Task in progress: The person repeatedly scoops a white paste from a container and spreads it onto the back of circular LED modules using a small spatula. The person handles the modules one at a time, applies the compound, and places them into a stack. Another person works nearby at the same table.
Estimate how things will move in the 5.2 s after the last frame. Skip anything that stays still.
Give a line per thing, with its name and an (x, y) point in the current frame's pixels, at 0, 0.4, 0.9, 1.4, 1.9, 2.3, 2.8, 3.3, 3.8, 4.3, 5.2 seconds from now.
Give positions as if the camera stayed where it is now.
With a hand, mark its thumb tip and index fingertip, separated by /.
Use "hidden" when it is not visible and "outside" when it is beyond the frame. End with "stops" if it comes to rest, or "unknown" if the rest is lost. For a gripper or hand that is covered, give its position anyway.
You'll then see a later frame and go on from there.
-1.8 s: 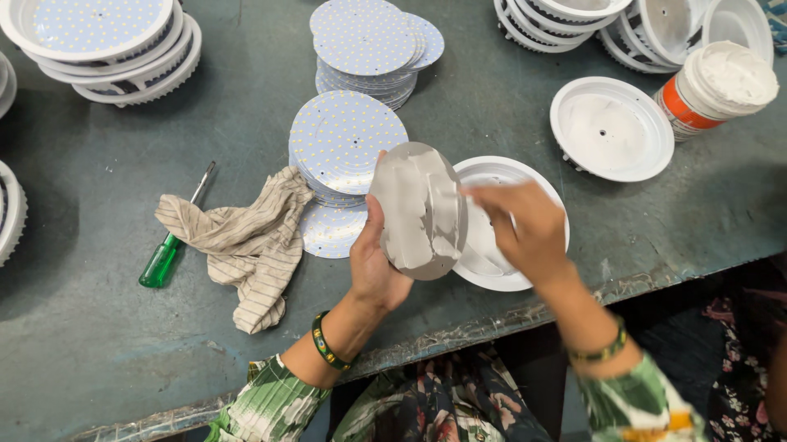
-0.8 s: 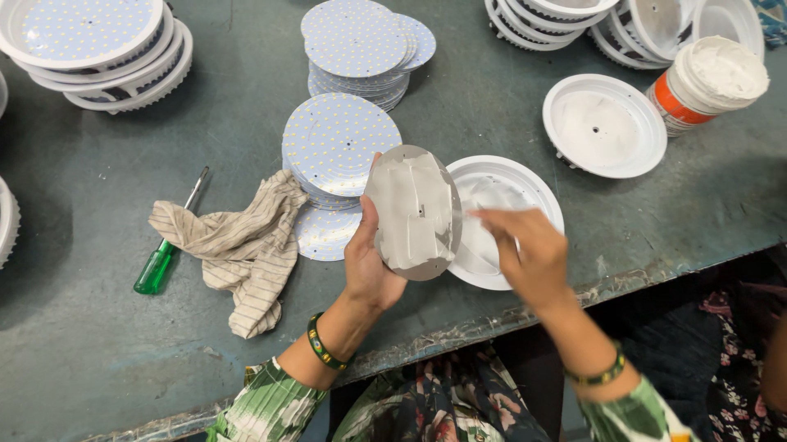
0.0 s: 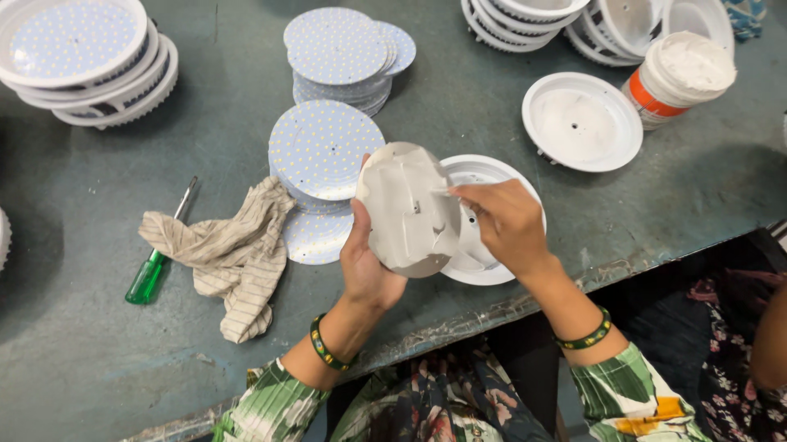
small metal spatula: (449, 190) (462, 205) (454, 244) (461, 249) (638, 238) (666, 271) (604, 251) (542, 219) (463, 176) (409, 228) (489, 231)
round LED board with metal back: (408, 209) (410, 212) (405, 207) (415, 205) (506, 106) (570, 118) (578, 121) stops
round LED board with metal back: (327, 150) (327, 150) (327, 150) (327, 150) (327, 150) (327, 150) (341, 146) (403, 203) (443, 225) (425, 221) (395, 190)
left hand: (351, 200)/(374, 160) (353, 201)/(378, 163) (353, 199)/(372, 159) (367, 193)/(390, 159) (484, 59)/(507, 38) (601, 147)/(609, 131) (362, 215)/(376, 152) (364, 198)/(375, 185) (401, 213)/(434, 195) (380, 206)/(421, 199) (332, 200)/(374, 177)
right hand: (474, 205)/(457, 197) (479, 216)/(468, 206) (477, 243)/(464, 231) (494, 256)/(484, 243) (651, 244)/(647, 228) (680, 272)/(677, 264) (617, 250)/(621, 241) (550, 218)/(545, 201) (481, 203)/(468, 176) (433, 247)/(416, 226) (498, 233)/(489, 217)

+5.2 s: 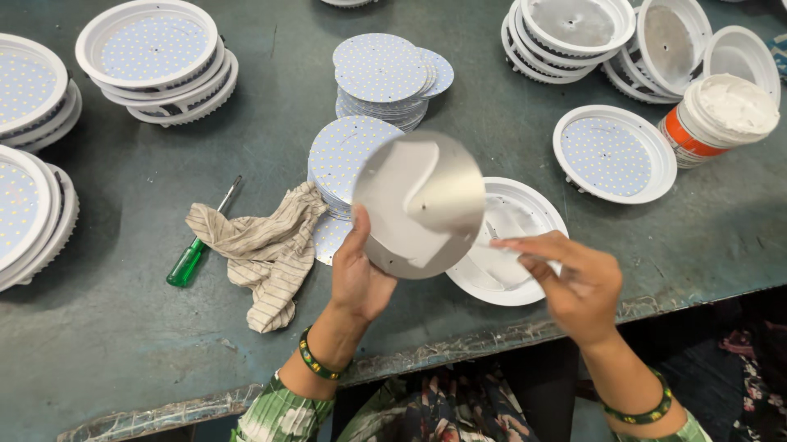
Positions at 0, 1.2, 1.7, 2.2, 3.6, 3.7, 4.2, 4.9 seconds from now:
small metal spatula: (504, 249) (394, 215) (448, 292) (434, 279) (447, 190) (448, 207) (441, 222) (445, 241)
round LED board with metal back: (419, 205) (429, 228) stops
left hand: (361, 208)/(401, 191) (376, 210)/(422, 205) (378, 210)/(425, 202) (380, 214)/(424, 208) (374, 218)/(418, 207) stops
right hand: (513, 253)/(505, 236) (425, 227)/(405, 214) (481, 284)/(458, 277) (451, 294)/(437, 283) (473, 212)/(456, 196) (472, 223)/(452, 207) (467, 244)/(448, 228) (473, 264)/(451, 245)

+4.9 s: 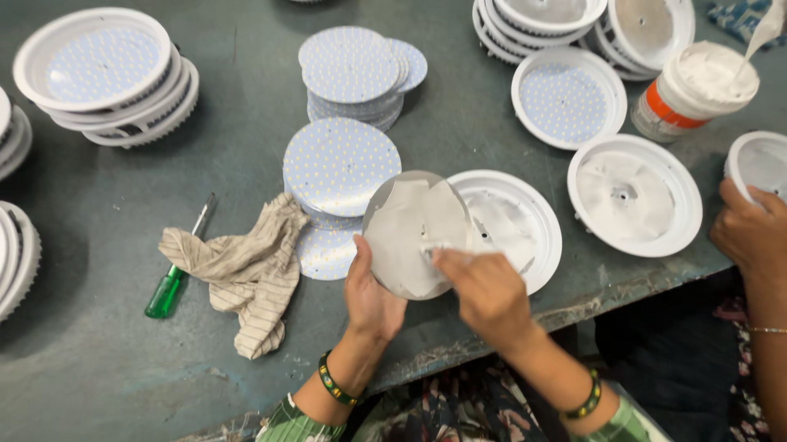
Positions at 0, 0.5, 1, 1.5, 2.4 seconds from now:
small metal spatula: (433, 252) (564, 287) (664, 314) (641, 297) (602, 262)
round LED board with metal back: (418, 235) (439, 199) (514, 234) (484, 246) (581, 97)
white round lamp housing: (496, 233) (496, 233) (496, 233) (477, 249) (580, 94)
left hand: (354, 236)/(397, 215) (388, 185)/(418, 168) (502, 241)/(502, 209) (475, 194)/(464, 178) (546, 83)/(523, 69)
right hand: (463, 273)/(439, 256) (584, 308)/(582, 292) (681, 320)/(675, 304) (663, 297)/(657, 287) (623, 262)/(611, 252)

